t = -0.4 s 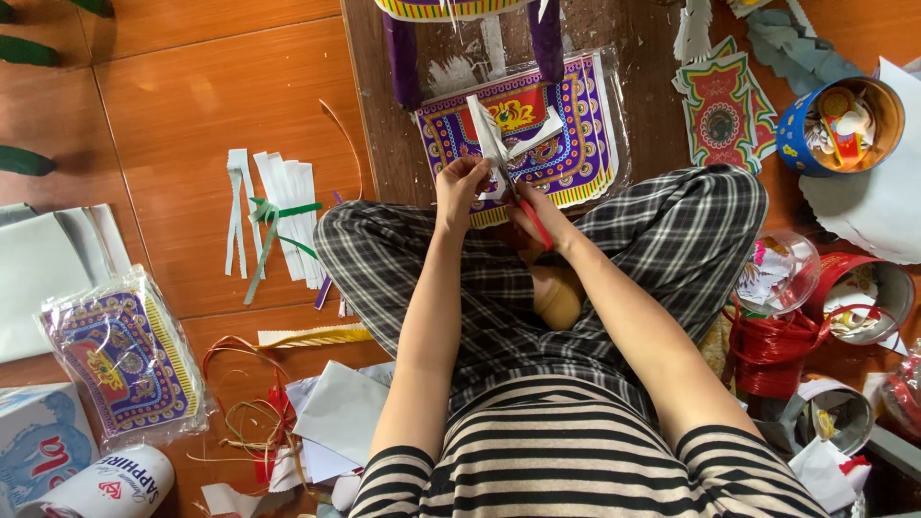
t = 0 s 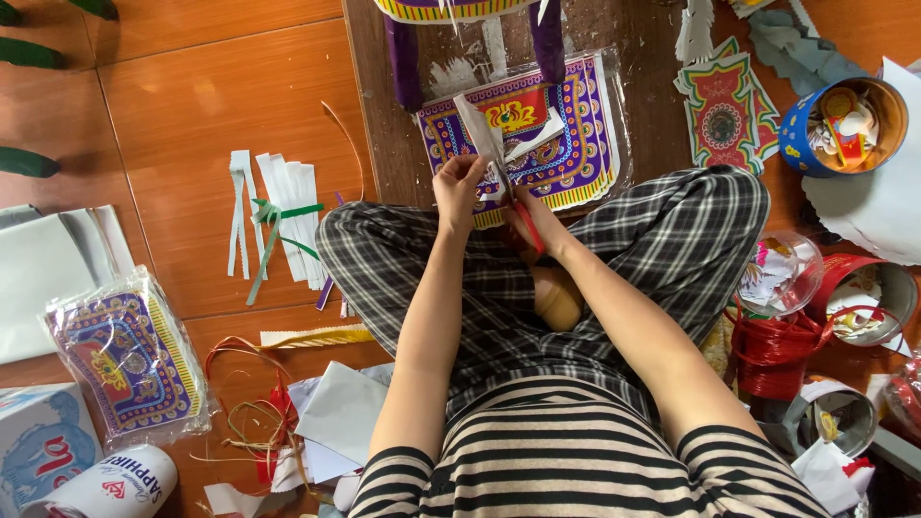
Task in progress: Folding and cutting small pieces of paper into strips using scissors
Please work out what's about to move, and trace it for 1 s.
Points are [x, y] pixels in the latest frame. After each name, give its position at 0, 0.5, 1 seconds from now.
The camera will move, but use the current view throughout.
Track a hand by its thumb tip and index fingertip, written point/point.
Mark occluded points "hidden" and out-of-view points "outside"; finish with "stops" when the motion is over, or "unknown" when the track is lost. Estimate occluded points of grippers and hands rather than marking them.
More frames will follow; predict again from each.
right hand: [499, 215]/[503, 206] [496, 213]/[499, 203] [503, 191]/[501, 196]

